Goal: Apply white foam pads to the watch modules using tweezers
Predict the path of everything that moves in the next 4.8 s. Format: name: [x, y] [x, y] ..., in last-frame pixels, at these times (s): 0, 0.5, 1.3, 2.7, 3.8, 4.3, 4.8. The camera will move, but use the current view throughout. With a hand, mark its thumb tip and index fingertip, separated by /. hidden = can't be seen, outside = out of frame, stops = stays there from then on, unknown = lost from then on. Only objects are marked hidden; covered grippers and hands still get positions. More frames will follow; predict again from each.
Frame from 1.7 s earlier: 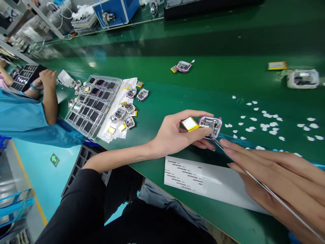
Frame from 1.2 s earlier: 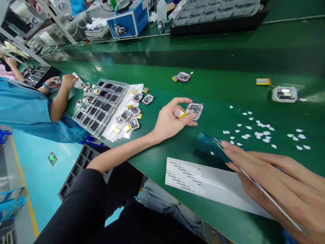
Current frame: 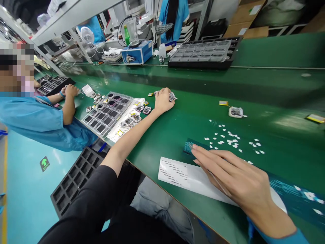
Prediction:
metal tweezers: [212, 173] [224, 158] [218, 170] hidden [228, 159] [229, 174] [230, 188]
pink watch module with battery: [172, 97] [189, 123] [188, 133] [189, 135] [190, 141] [190, 144] hidden
left hand: [172, 100]/[172, 93] [201, 128]/[197, 122] [201, 148]/[202, 143] [200, 150]/[199, 144] [203, 158]/[196, 150] [203, 158]/[195, 155] [193, 168]/[203, 174]
right hand: [201, 157]/[193, 149] [225, 152]/[211, 133] [206, 151]/[202, 146] unknown

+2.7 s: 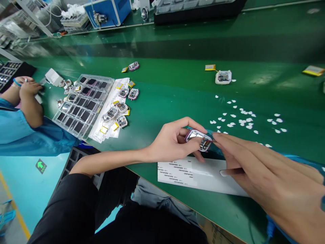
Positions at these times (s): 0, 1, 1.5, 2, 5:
metal tweezers: hidden [253, 157] [248, 172] [244, 183] hidden
pink watch module with battery: [200, 140] [201, 150] [201, 154] hidden [210, 145]
left hand: [206, 144]/[205, 134] [212, 156]/[202, 145] [213, 156]/[200, 151] [196, 162]/[209, 167] [209, 162]/[217, 144]

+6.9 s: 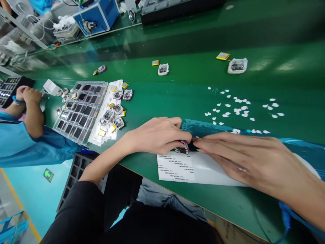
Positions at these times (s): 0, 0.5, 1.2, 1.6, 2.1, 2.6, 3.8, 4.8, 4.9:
metal tweezers: [223, 156] [250, 149] [223, 163] [218, 167] [219, 171] [217, 173] [225, 164] [226, 173] [226, 176]
pink watch module with battery: [181, 147] [187, 114] [163, 112] [168, 117] [170, 118] [169, 119] [136, 82] [145, 70] [145, 70]
white watch module with battery: [163, 69] [163, 69] [163, 69] [163, 69] [163, 69] [163, 69] [163, 69] [134, 76] [138, 100]
left hand: [186, 143]/[182, 148] [185, 111]/[187, 117] [182, 113]/[169, 115] [186, 120]/[170, 120] [197, 118]/[170, 122] [198, 116]/[169, 123] [169, 90]/[160, 77] [136, 83]/[134, 76] [139, 100]/[139, 92]
right hand: [214, 151]/[191, 146] [234, 142]/[220, 127] [231, 167]/[203, 143] [228, 174]/[197, 150] [220, 170]/[194, 157] [220, 174]/[193, 154] [218, 153]/[204, 145] [209, 148]/[198, 154] [207, 153]/[198, 160]

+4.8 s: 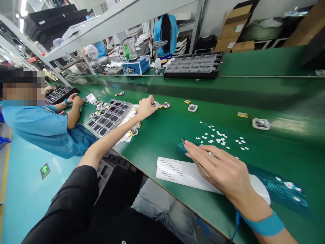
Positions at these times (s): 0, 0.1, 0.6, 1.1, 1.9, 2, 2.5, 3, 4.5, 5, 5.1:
metal tweezers: [197, 160] [196, 161] [229, 149] [319, 140] [261, 141] [264, 141] [260, 141] [266, 141] [243, 139] [227, 141] [230, 141]
white watch module with battery: [155, 104] [155, 118] [154, 124] stops
translucent blue backing film: [249, 171] [249, 171] [249, 171] [233, 165] [227, 161] [229, 161] [232, 153] [237, 139] [229, 60] [244, 71] [244, 71]
left hand: [154, 108]/[154, 104] [154, 120]/[155, 115] [196, 152]/[205, 146] [195, 161]/[206, 141] [190, 158]/[202, 151] [190, 156]/[201, 151] [196, 135]/[200, 137] [194, 119]/[197, 120] [217, 62]/[212, 55] [238, 94]/[229, 93] unknown
right hand: [192, 151]/[182, 144] [190, 153]/[181, 145] [219, 141]/[217, 128] [287, 134]/[279, 121] [246, 135]/[243, 128] [247, 135]/[243, 128] [246, 135]/[244, 128] [252, 134]/[250, 126] [227, 139]/[233, 130] [213, 143]/[221, 134] [214, 143]/[221, 133]

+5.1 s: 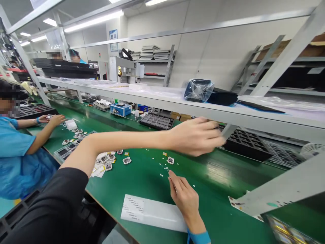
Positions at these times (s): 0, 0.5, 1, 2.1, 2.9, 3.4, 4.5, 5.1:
metal tweezers: [172, 180] [172, 180] hidden [211, 182] [211, 183] [213, 184] hidden hidden
white watch module with battery: [148, 154] [148, 154] [148, 154] [148, 154] [148, 154] [148, 154] [148, 154] [132, 141]
blue film strip with black pads: hidden [219, 98] [250, 210] [162, 197] [166, 193] [164, 168] [182, 195] [178, 194]
white label backing sheet: [156, 214] [156, 214] [156, 214] [160, 218] [163, 220] stops
left hand: [211, 143]/[209, 143] [219, 93]/[228, 92] [161, 179]/[161, 182] [129, 214]/[139, 196] [141, 181]/[144, 178] [154, 173]/[154, 174] [178, 192]/[173, 183] [135, 145]/[134, 141]
right hand: [164, 182]/[167, 174] [164, 179]/[168, 172] [188, 173]/[195, 168] [207, 175]/[206, 176] [205, 175]/[204, 176] [207, 176]/[205, 176] unknown

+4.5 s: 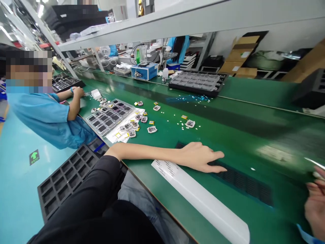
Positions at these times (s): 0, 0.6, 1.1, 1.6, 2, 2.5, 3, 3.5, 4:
metal tweezers: hidden hidden [317, 167] outside outside [281, 163] [259, 161] [235, 165] [213, 172]
white watch module with battery: [157, 108] [159, 107] [152, 117] stops
white watch module with battery: [190, 124] [190, 124] [186, 122] [168, 136] [170, 136] [170, 136] [170, 136] [171, 139] [174, 133]
blue film strip with black pads: [226, 174] [219, 170] stops
white label backing sheet: [197, 196] [197, 196] [197, 196] [197, 196] [203, 195] [206, 192] [204, 186] [198, 181] [198, 181]
left hand: [226, 172]/[216, 159] [162, 112]/[161, 108] [187, 124]/[194, 122] [171, 139]/[174, 137] [175, 183]/[185, 177] [176, 176]/[187, 169] [179, 173]/[185, 168] [163, 139]/[173, 136] [170, 133]/[173, 134]

